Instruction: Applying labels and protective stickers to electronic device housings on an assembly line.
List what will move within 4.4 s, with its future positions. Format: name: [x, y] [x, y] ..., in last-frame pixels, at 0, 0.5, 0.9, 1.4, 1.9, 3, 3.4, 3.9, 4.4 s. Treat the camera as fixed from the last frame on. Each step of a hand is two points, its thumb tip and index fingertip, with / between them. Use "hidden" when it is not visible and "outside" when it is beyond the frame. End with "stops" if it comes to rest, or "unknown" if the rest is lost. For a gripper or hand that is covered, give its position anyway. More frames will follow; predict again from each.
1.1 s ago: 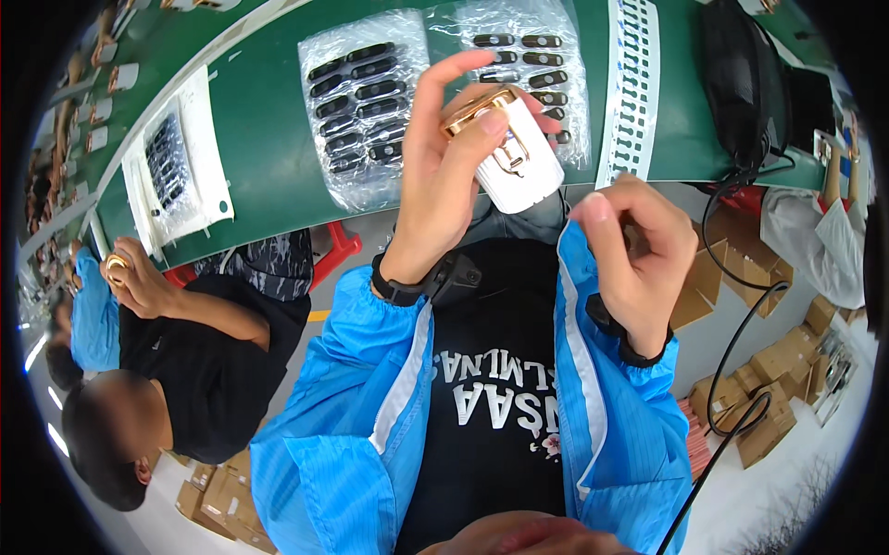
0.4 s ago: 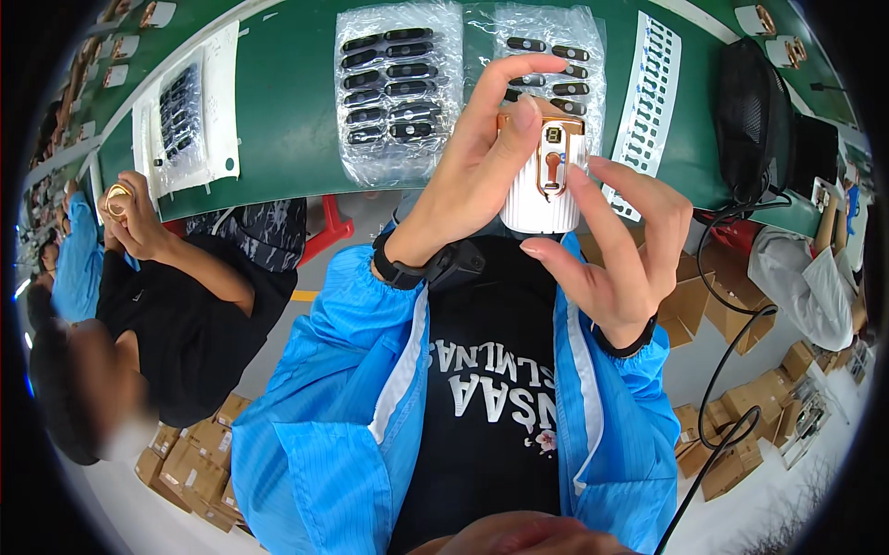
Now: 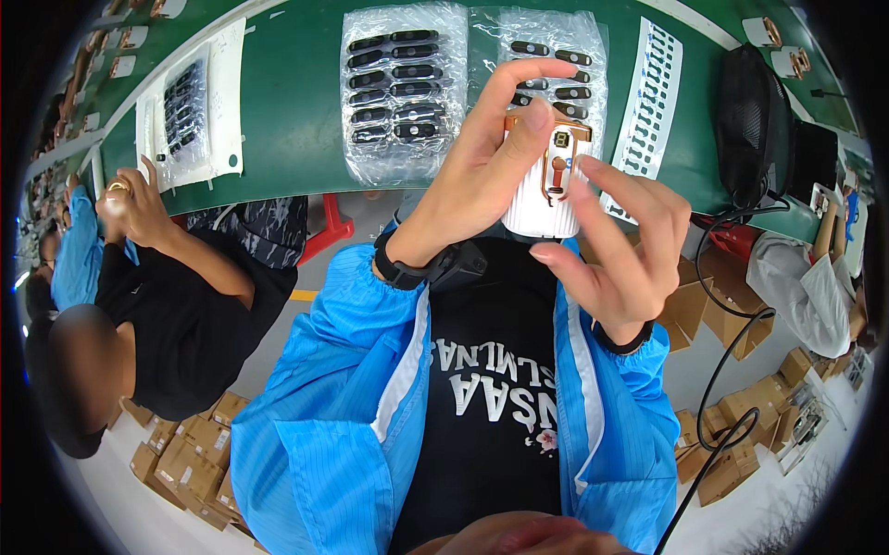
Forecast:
white ribbed device housing with gold trim: [546, 178] [548, 180] [546, 185] [536, 185] [519, 167] [500, 164] [499, 174] [505, 178] [510, 179]
left hand: [550, 106]/[568, 73] [570, 136]/[559, 70] [559, 139]/[563, 74] [553, 123]/[561, 82] [535, 119]/[537, 77] [505, 102]/[513, 62] [499, 111]/[513, 63] [518, 131]/[516, 60] [520, 121]/[524, 71]
right hand: [532, 242]/[576, 180] [564, 222]/[590, 205] [568, 224]/[582, 200] [534, 258]/[562, 150] [506, 229]/[537, 133] [506, 236]/[517, 171] [503, 236]/[526, 160] [503, 233]/[535, 157] [535, 195]/[551, 130]

